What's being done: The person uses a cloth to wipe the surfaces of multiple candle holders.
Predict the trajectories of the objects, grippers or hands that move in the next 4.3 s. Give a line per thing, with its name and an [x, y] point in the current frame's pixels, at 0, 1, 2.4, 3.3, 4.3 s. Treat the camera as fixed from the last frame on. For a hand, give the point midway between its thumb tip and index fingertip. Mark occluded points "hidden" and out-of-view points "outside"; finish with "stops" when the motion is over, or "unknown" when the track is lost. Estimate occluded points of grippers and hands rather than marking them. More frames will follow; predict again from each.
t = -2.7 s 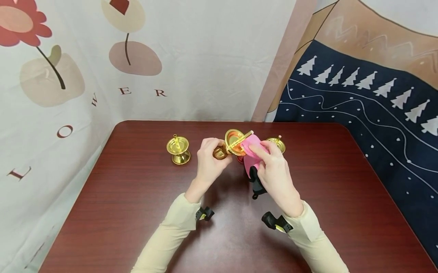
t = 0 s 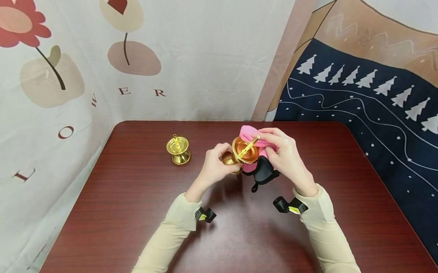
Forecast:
pink and black cloth: [259, 158] [257, 163] [253, 164] stops
gold candle holder: [240, 155] [236, 148] [231, 143] [239, 141] [244, 134]
left hand: [232, 161] [228, 155] [224, 151] [232, 155] [229, 148]

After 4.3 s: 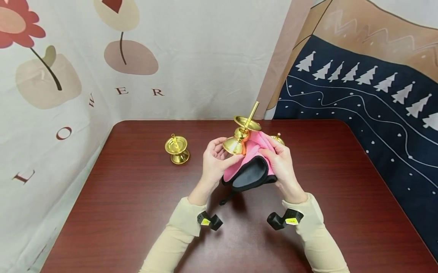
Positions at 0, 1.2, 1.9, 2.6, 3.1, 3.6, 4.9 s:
pink and black cloth: [250, 162] [242, 160] [244, 157] [245, 154] [249, 158] [247, 157] [246, 170]
gold candle holder: [242, 133] [230, 124] [232, 123] [235, 125] [235, 126] [238, 127] [231, 128]
left hand: [227, 148] [219, 142] [220, 141] [221, 142] [221, 144] [224, 144] [218, 144]
right hand: [255, 141] [242, 149] [242, 146] [244, 140] [250, 143] [252, 139] [243, 150]

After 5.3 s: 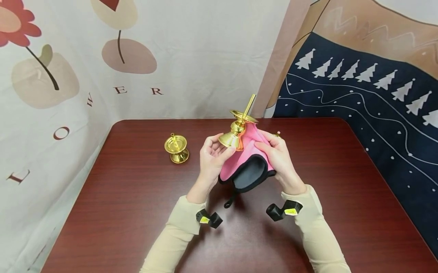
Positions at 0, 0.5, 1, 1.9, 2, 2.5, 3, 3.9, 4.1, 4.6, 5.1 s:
pink and black cloth: [247, 159] [248, 162] [248, 162] [244, 164] [244, 165] [238, 158] [246, 168] [245, 160] [244, 161] [244, 163] [245, 171]
gold candle holder: [238, 126] [237, 127] [240, 128] [236, 126] [236, 126] [243, 126] [227, 125] [232, 129] [229, 130] [227, 131] [223, 133]
right hand: [249, 136] [248, 142] [244, 140] [235, 148] [235, 148] [231, 142] [244, 146] [242, 141] [240, 142] [238, 144] [238, 155]

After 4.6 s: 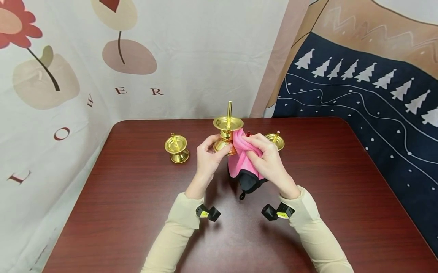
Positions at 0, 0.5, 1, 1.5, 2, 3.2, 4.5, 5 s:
pink and black cloth: [244, 162] [245, 170] [258, 182] [265, 182] stops
gold candle holder: [227, 131] [223, 133] [217, 134] [217, 137] [216, 141] [214, 145] stops
left hand: [221, 141] [218, 141] [214, 138] [212, 143] [212, 146] [208, 150] [185, 159] [169, 156]
right hand: [238, 144] [238, 155] [254, 162] [263, 161] stops

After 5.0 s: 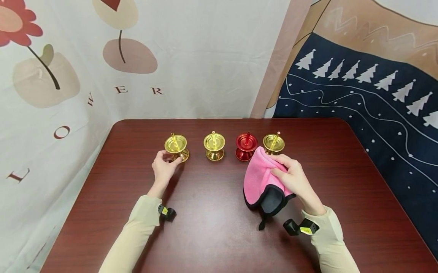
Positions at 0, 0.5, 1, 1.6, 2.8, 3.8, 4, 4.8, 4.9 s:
pink and black cloth: [265, 184] [264, 183] [264, 183] [263, 181] [247, 170] [242, 157] [244, 156] [253, 148] [258, 142]
gold candle holder: [177, 148] [177, 148] [175, 147] [180, 146] [212, 149] [228, 149] [231, 147] [233, 151] [232, 152]
left hand: [169, 156] [171, 154] [170, 153] [174, 151] [202, 158] [220, 157] stops
right hand: [263, 163] [263, 163] [263, 163] [263, 162] [252, 151] [242, 148] [240, 145] [254, 135] [259, 134]

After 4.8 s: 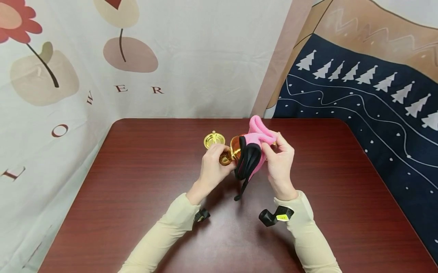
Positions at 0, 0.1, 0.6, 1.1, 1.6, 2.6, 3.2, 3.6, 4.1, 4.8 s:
pink and black cloth: [254, 148] [260, 143] [244, 152] [255, 145] [246, 156] [254, 155] [256, 151] [258, 157] [249, 162] [264, 149]
gold candle holder: [234, 151] [233, 152] [233, 146] [233, 148] [232, 143] [234, 145] [240, 150] [237, 148] [237, 146] [242, 155]
left hand: [226, 157] [224, 158] [223, 151] [224, 153] [225, 151] [226, 151] [229, 154] [228, 153] [227, 151] [236, 162]
right hand: [256, 136] [261, 134] [245, 141] [259, 133] [250, 142] [251, 147] [252, 143] [254, 151] [244, 155] [258, 139]

